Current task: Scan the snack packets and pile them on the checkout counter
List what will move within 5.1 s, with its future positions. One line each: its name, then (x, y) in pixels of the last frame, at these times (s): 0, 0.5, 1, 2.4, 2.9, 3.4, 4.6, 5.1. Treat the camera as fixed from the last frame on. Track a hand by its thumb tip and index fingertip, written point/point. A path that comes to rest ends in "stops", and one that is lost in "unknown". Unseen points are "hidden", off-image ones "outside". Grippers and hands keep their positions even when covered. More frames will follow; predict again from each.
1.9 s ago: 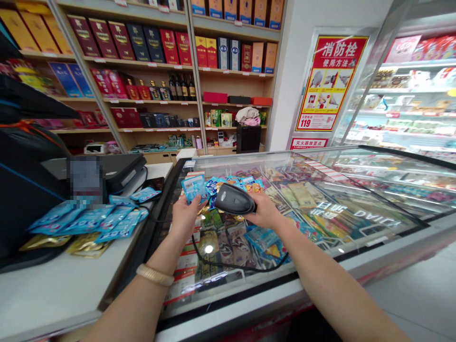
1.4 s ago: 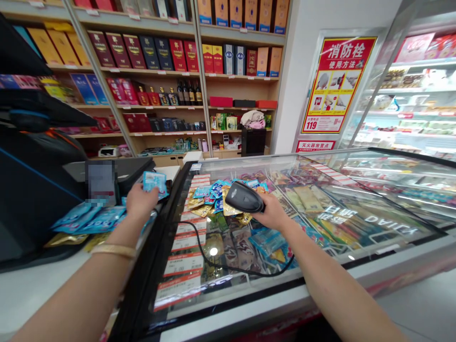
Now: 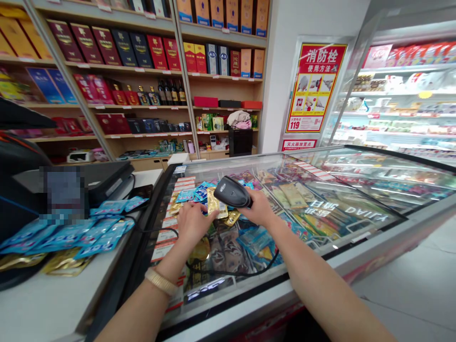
black handheld barcode scanner: (232, 193) (232, 195) (226, 203) (228, 203) (230, 198) (231, 196) (228, 201) (229, 201)
gold snack packet: (216, 203) (209, 203) (191, 192) (128, 200) (127, 207) stops
left hand: (217, 210)/(206, 213) (205, 203)/(200, 209) (181, 196)/(176, 199) (121, 209)/(115, 201) (119, 201)/(117, 202) (179, 209)/(176, 207) (192, 204)/(189, 200) (177, 198)/(170, 194)
right hand: (237, 207)/(236, 201) (236, 208)/(233, 199) (235, 216)/(232, 211) (235, 215)/(230, 208) (236, 212)/(233, 206) (235, 210)/(233, 203) (236, 214)/(234, 209) (236, 214)/(233, 208)

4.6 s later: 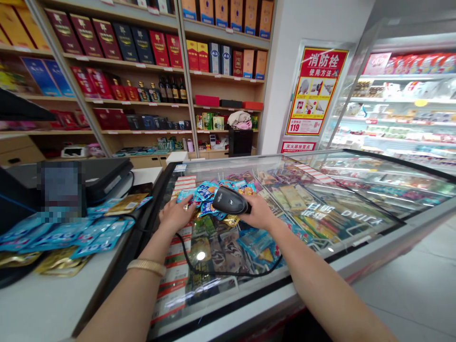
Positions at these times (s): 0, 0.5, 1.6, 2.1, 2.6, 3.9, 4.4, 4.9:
blue snack packet: (186, 198) (179, 196) (183, 202) (165, 196) (96, 206) (101, 208) stops
gold snack packet: hidden (186, 216) (186, 216) (186, 216) (186, 216) (172, 203) (170, 188) (171, 188)
left hand: (193, 204)/(189, 199) (178, 198)/(171, 192) (183, 199)/(178, 189) (166, 197)/(165, 194) (113, 204)/(110, 205) (168, 205)/(166, 205) (161, 199)/(158, 197) (163, 199)/(160, 196)

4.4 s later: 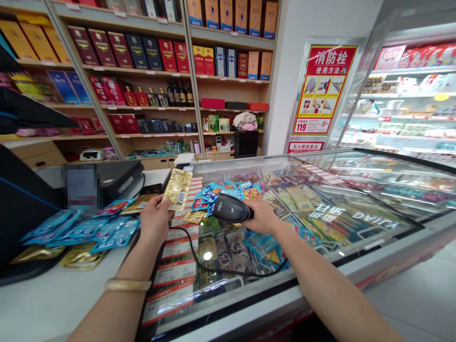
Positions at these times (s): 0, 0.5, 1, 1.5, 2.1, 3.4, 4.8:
black handheld barcode scanner: (231, 209) (231, 208) (234, 208) (234, 206) (239, 198) (236, 202) (234, 206)
gold snack packet: (177, 188) (178, 189) (169, 191) (151, 197) (124, 206) stops
blue snack packet: hidden hidden hidden hidden (199, 203) hidden (182, 203)
left hand: (170, 199)/(167, 197) (172, 199)/(169, 196) (160, 198)/(161, 193) unknown
right hand: (239, 221)/(238, 217) (240, 221)/(237, 215) (241, 219)/(236, 213) (241, 218)/(238, 213) (243, 211)/(242, 205) (242, 214)/(240, 208) (241, 218)/(238, 212)

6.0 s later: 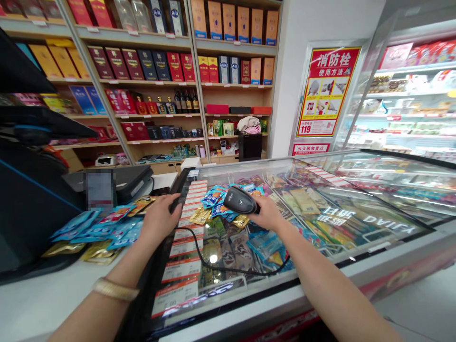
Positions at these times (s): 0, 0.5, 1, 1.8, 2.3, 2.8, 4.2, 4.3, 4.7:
blue snack packet: (212, 199) (214, 198) (195, 200) (196, 206) (188, 200) (91, 213) (113, 214) stops
gold snack packet: (200, 216) (200, 216) (200, 216) (200, 216) (200, 216) (200, 216) (193, 206) (190, 205) (194, 194)
left hand: (178, 204)/(178, 196) (215, 202)/(212, 198) (189, 201)/(191, 203) (189, 203)/(192, 202) (180, 201)/(181, 198) (113, 214)/(124, 209) (195, 213)/(189, 210) (190, 210)/(188, 209) (192, 205)/(187, 205)
right hand: (247, 214)/(242, 205) (245, 214)/(244, 207) (245, 217)/(242, 211) stops

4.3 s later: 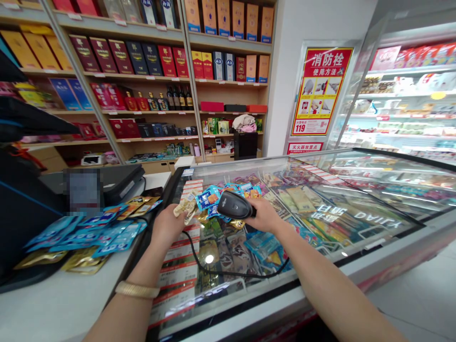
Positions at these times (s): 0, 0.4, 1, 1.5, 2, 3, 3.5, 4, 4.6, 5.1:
gold snack packet: (185, 206) (189, 195) (190, 195) (189, 194) (85, 207) (80, 219) stops
blue snack packet: hidden (203, 212) (203, 212) (203, 212) (203, 212) (200, 223) (197, 213) (188, 204) (191, 205) (180, 204)
left hand: (185, 211)/(182, 210) (187, 207)/(182, 206) (189, 208)/(184, 207) (186, 207)/(182, 205) (73, 218)/(67, 217) (186, 222)/(180, 210) (194, 223)/(186, 207) (181, 210)/(174, 192) (182, 210)/(177, 191) (175, 209)/(170, 192)

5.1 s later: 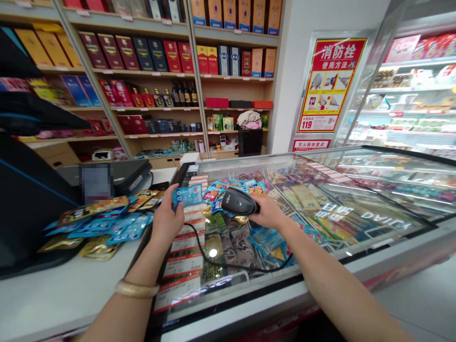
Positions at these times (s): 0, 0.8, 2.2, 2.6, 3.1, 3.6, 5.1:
black handheld barcode scanner: (239, 202) (242, 201) (241, 197) (239, 202) (238, 204) (239, 203) (245, 195)
blue snack packet: (188, 196) (66, 214) hidden hidden hidden hidden hidden
blue snack packet: hidden (211, 196) (200, 197) (198, 202) (195, 202) (195, 202) hidden
left hand: (181, 203)/(176, 186) (57, 216)/(68, 211) (200, 205)/(196, 200) (194, 202)/(191, 201) (193, 202)/(189, 201) (192, 202)/(189, 200) (117, 198)/(104, 182)
right hand: (247, 214)/(243, 209) (247, 212)/(244, 206) (247, 209)/(246, 204) (247, 213)/(244, 208) (247, 215)/(245, 211) (246, 215)/(244, 210) (251, 207)/(248, 199)

